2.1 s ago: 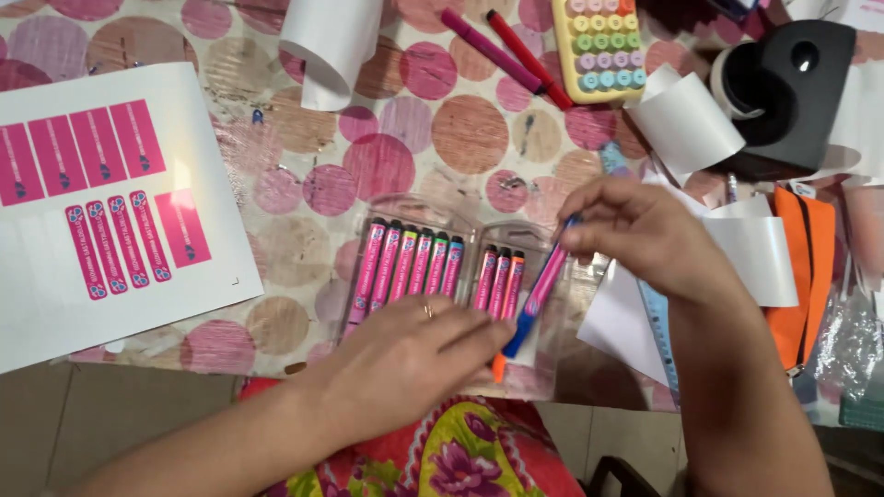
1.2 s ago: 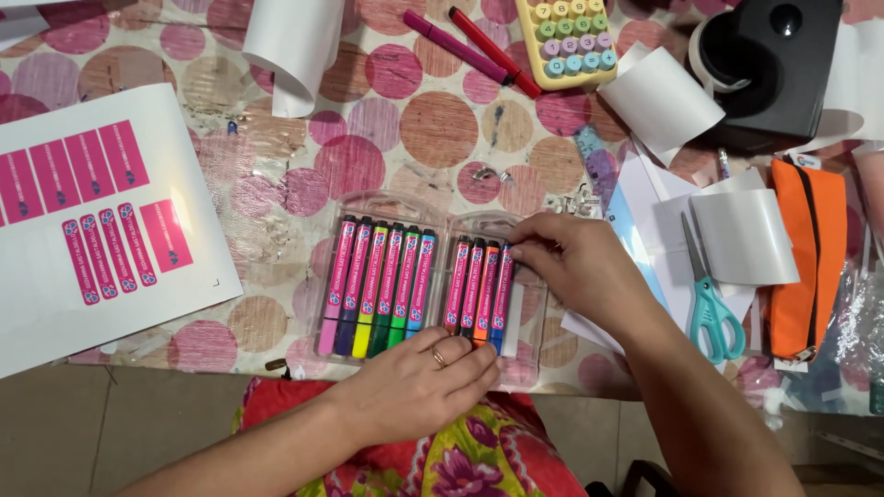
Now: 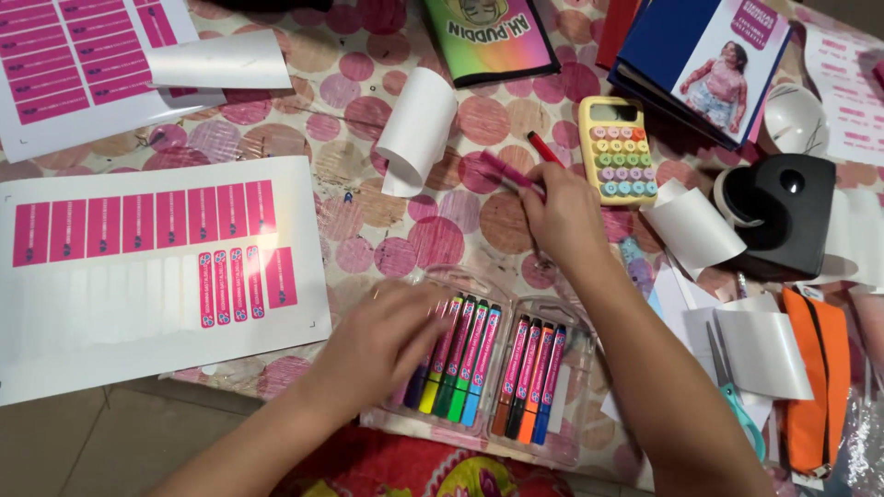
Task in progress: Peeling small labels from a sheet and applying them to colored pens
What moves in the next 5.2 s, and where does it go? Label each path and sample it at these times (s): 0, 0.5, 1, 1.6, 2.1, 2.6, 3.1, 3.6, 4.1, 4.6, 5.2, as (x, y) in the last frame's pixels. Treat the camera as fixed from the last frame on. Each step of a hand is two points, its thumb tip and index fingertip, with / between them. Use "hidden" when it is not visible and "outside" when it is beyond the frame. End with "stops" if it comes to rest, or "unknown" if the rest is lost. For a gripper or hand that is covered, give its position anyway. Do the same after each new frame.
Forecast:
magenta marker: (517, 177) (517, 252) (515, 249) (486, 219) (476, 218) stops
white sheet of pink labels: (152, 276) (152, 276) (152, 276) (152, 276) (152, 276) (182, 295) (164, 323) (157, 334) (166, 368) (154, 362) (182, 256)
narrow pink name label: (207, 290) (207, 290) (207, 290) (207, 290) (207, 290) (207, 290) (207, 290) (207, 290) (207, 290) (264, 331) (335, 182)
left hand: (447, 324)/(456, 295) (534, 269)/(533, 250) (512, 255)/(510, 239) (471, 222)/(463, 215) (348, 384)/(339, 395) (166, 394)/(184, 390) (205, 417)/(199, 390) (187, 442)/(190, 415) (175, 453)/(155, 424) (138, 474)/(145, 431) (179, 367)/(174, 380)
right hand: (519, 189)/(526, 186) (540, 271)/(544, 260) (574, 272)/(566, 275) (618, 304)/(623, 287) (569, 315)/(568, 294) (279, 414)/(276, 393) (205, 418)/(194, 405) (190, 426)/(185, 408) (185, 447)/(186, 427) (201, 422)/(199, 412) (280, 267)/(281, 257)

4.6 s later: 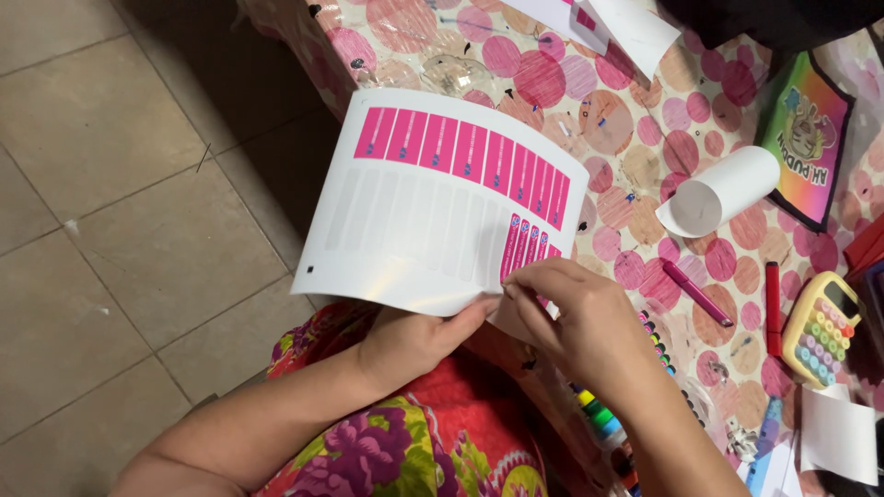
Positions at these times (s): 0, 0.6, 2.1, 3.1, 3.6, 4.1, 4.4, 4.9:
magenta marker: (696, 293) (696, 293) (696, 293) (740, 319) stops
white sheet of pink labels: (439, 207) (487, 142) stops
narrow pink name label: (510, 248) (681, 193) hidden (765, 251) (776, 263) (771, 257) (779, 262) (794, 255)
left hand: (499, 301)/(488, 268) (498, 235)/(482, 240) (756, 387)/(761, 358) (752, 327)/(834, 270) (756, 325)/(841, 276) (752, 327)/(829, 272) (756, 329)/(831, 272) (762, 329)/(830, 262)
right hand: (513, 293)/(505, 283) (699, 241)/(695, 233) (765, 402)/(771, 386) (780, 331)/(798, 347) (781, 327)/(794, 346) (788, 329)/(806, 352) (786, 332)/(794, 354) (792, 333)/(799, 349)

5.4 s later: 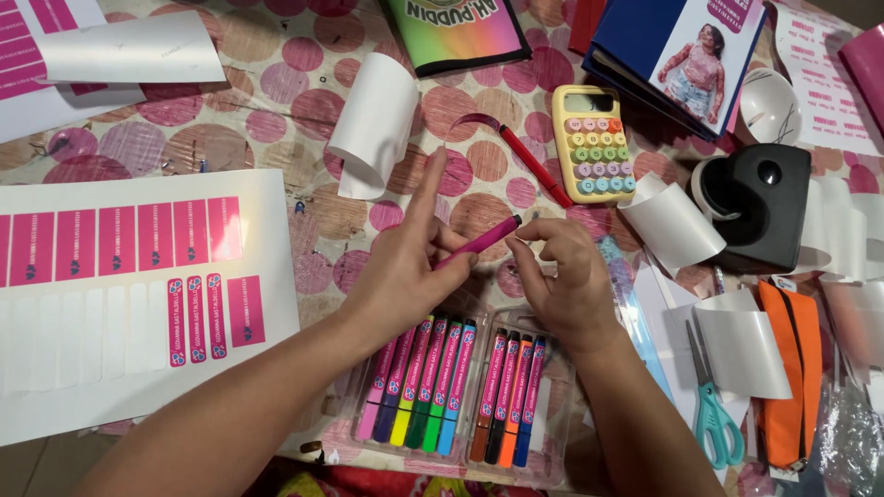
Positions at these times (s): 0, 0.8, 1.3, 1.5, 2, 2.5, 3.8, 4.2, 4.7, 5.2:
magenta marker: (479, 243) (463, 244) (468, 247) (467, 242) (453, 244) (461, 243) (459, 253) (452, 253) (442, 259) (422, 255)
narrow pink name label: (474, 119) (489, 158) (500, 162) (503, 159) (481, 169) (486, 179) (485, 228) (518, 224) (510, 254) (473, 258)
left hand: (471, 264)/(440, 152) (453, 270)/(476, 183) (446, 270)/(473, 182) (446, 256)/(476, 176) (440, 226)/(455, 168) (450, 230)/(461, 179) (457, 232)/(474, 206) (417, 266)/(417, 262) (421, 272)/(420, 268) (419, 273)/(415, 270)
right hand: (509, 239)/(541, 254) (589, 268)/(607, 256) (627, 295)/(637, 280) (591, 287)/(592, 274) (528, 277)/(523, 256) (597, 305)/(594, 291) (504, 225)/(505, 211) (522, 230)/(518, 220) (486, 260)/(486, 250) (451, 258)/(456, 251)

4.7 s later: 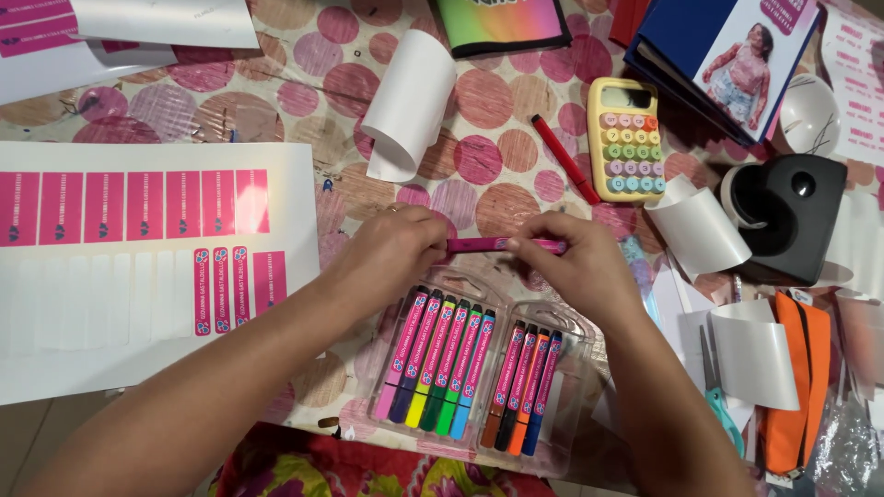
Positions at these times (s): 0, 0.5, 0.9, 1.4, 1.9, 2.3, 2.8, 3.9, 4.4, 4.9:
narrow pink name label: (536, 246) (495, 246) stops
right hand: (510, 250)/(511, 239) (473, 244)/(478, 238) (473, 247)/(479, 240) (474, 246)/(479, 241) (471, 246)/(479, 245) (469, 243)/(476, 239) (489, 252)/(498, 215) (522, 244)/(523, 233) stops

